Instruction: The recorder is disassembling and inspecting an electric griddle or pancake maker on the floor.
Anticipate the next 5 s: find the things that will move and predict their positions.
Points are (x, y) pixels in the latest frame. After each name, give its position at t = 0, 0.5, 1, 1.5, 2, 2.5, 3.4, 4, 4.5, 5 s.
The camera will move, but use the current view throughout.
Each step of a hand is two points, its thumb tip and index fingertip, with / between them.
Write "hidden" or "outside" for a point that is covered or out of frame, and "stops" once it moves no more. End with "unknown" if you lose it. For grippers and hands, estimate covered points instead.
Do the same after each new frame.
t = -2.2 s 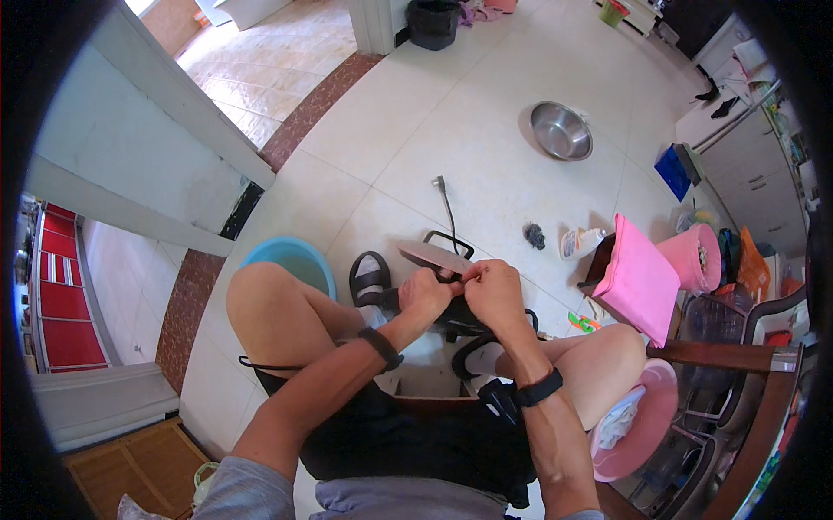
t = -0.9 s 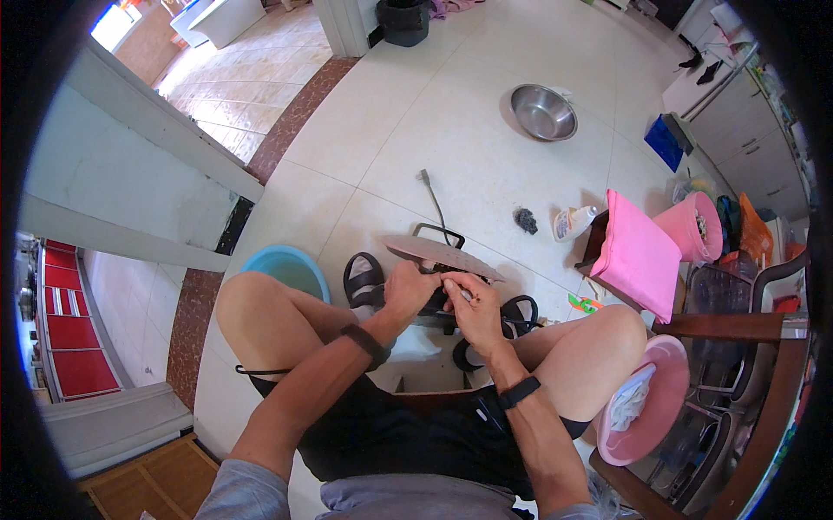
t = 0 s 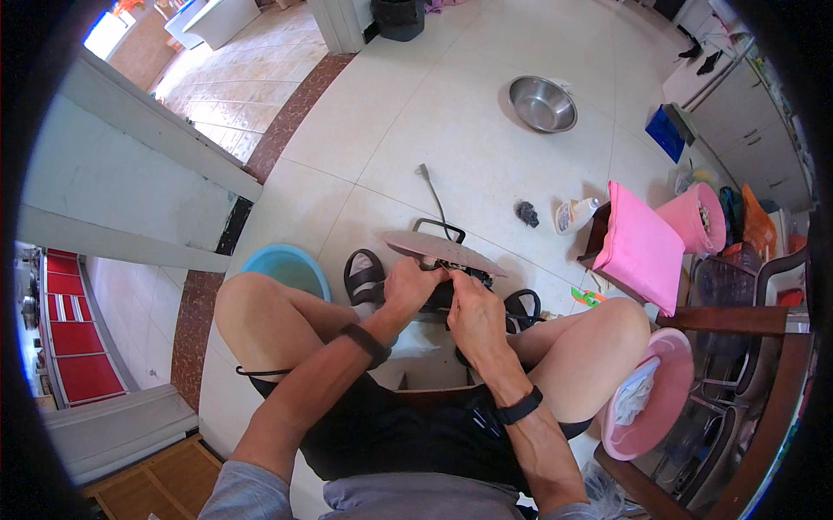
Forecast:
right hand: (460, 290)/(455, 275) (477, 292)/(469, 273) (480, 308)/(465, 281) (463, 304)/(454, 277) (473, 299)/(465, 280) (483, 297)/(470, 279) (485, 284)/(470, 271) (470, 275)/(465, 274) stops

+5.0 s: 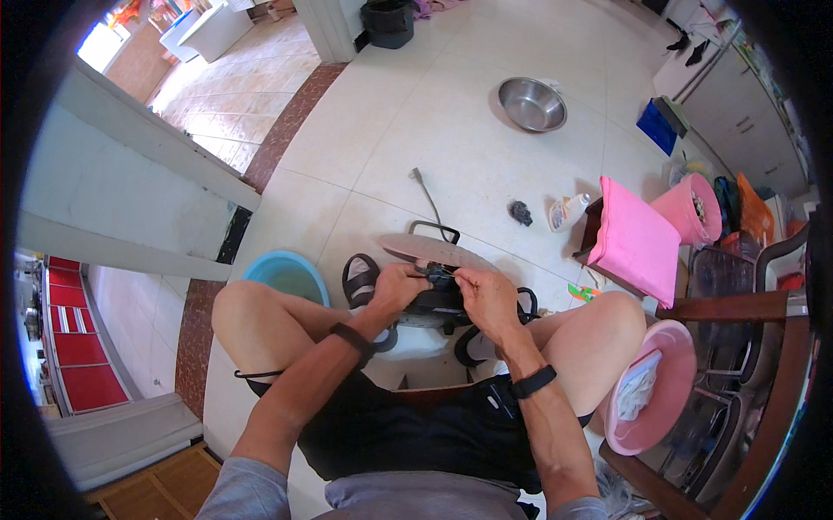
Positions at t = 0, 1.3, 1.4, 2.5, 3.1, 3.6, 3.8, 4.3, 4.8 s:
thin metal tool: (446, 270) (446, 271) (445, 271) (454, 273) (449, 275) (455, 276) stops
right hand: (460, 278)/(458, 273) (465, 283)/(461, 280) (466, 283)/(461, 281) (474, 286)/(470, 286) (472, 282)/(465, 278) (454, 289)/(456, 290) (461, 295)/(461, 293) (483, 288)/(476, 285) (469, 284)/(466, 280)

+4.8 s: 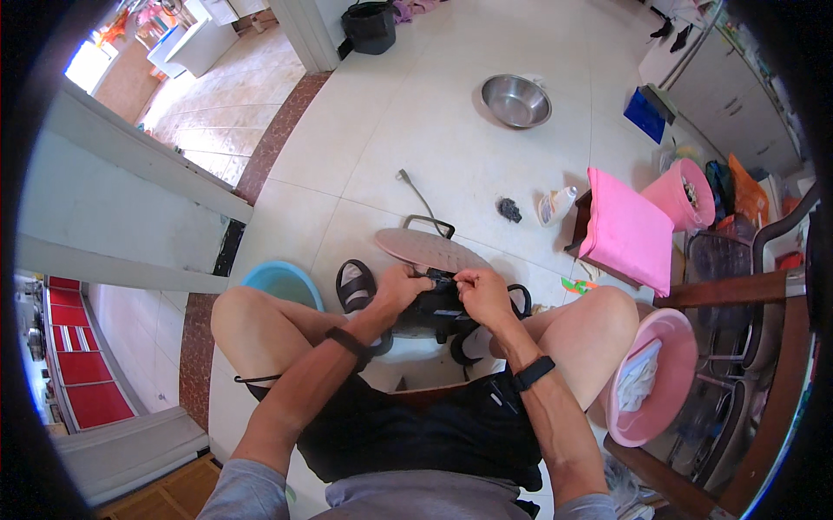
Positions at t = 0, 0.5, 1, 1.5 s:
left hand: (433, 284)/(430, 281) (443, 283)/(434, 268) (428, 268)/(425, 253) (427, 262)/(427, 249)

